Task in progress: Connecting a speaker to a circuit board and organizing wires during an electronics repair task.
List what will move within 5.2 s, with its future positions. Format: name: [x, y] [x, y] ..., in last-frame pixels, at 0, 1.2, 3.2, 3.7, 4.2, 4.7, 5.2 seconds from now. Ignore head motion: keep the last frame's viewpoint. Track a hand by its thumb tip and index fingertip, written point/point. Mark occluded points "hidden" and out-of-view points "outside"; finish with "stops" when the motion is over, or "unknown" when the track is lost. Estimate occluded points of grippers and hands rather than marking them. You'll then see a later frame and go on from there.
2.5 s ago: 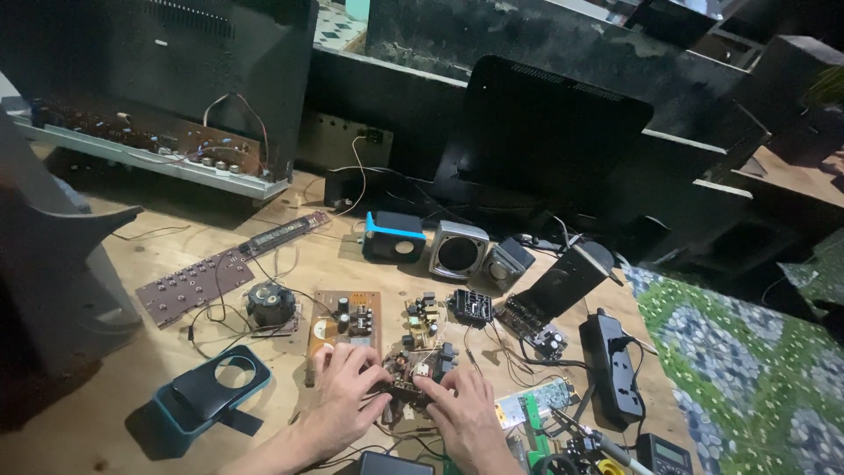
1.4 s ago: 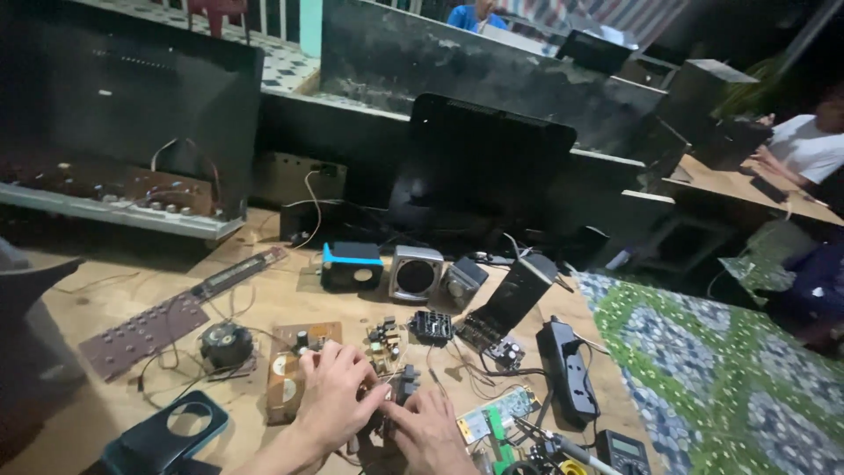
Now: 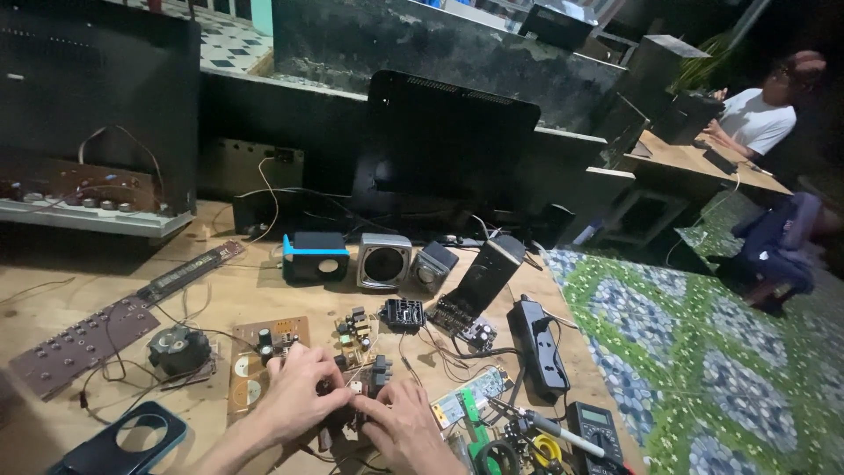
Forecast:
right hand: [369, 427]/[350, 402] [368, 429]/[352, 400] [388, 403]/[383, 396] [389, 404]/[383, 394] [396, 419]/[393, 412] [385, 413]/[383, 401] [384, 413]/[385, 400]

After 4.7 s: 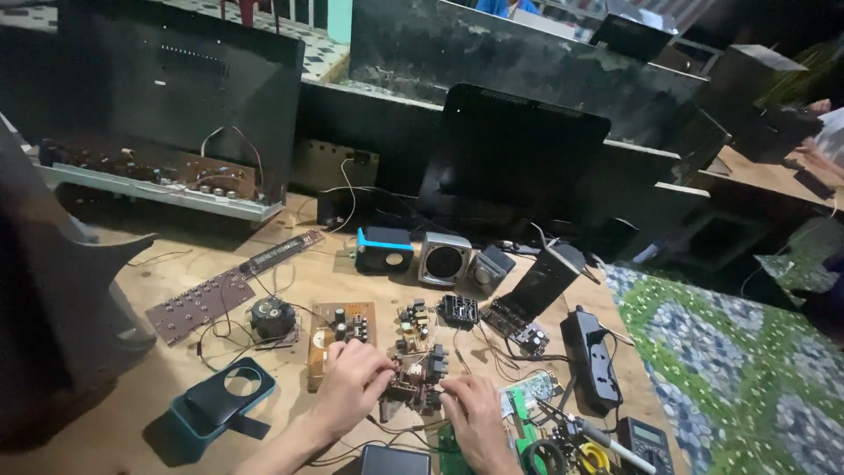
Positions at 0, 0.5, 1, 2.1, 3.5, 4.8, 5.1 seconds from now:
left hand: [390, 373]/[392, 371] [392, 383]/[401, 377] [390, 380]/[395, 380] [393, 388]/[392, 384] stops
right hand: [443, 398]/[441, 388] [442, 399]/[443, 387] [442, 403]/[441, 392] [439, 403]/[436, 397] [449, 400]/[445, 394] [439, 407]/[437, 397] [428, 414]/[429, 411]

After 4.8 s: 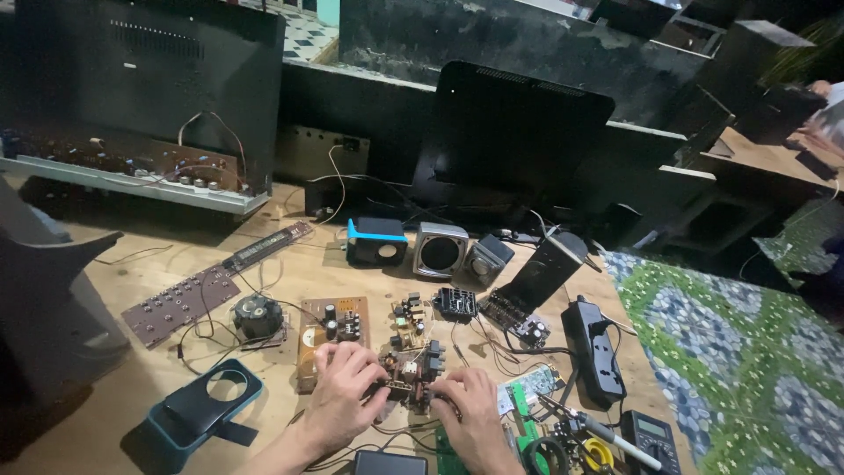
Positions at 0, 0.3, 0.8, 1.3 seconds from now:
right hand: [434, 405]/[432, 395] [423, 413]/[424, 410] stops

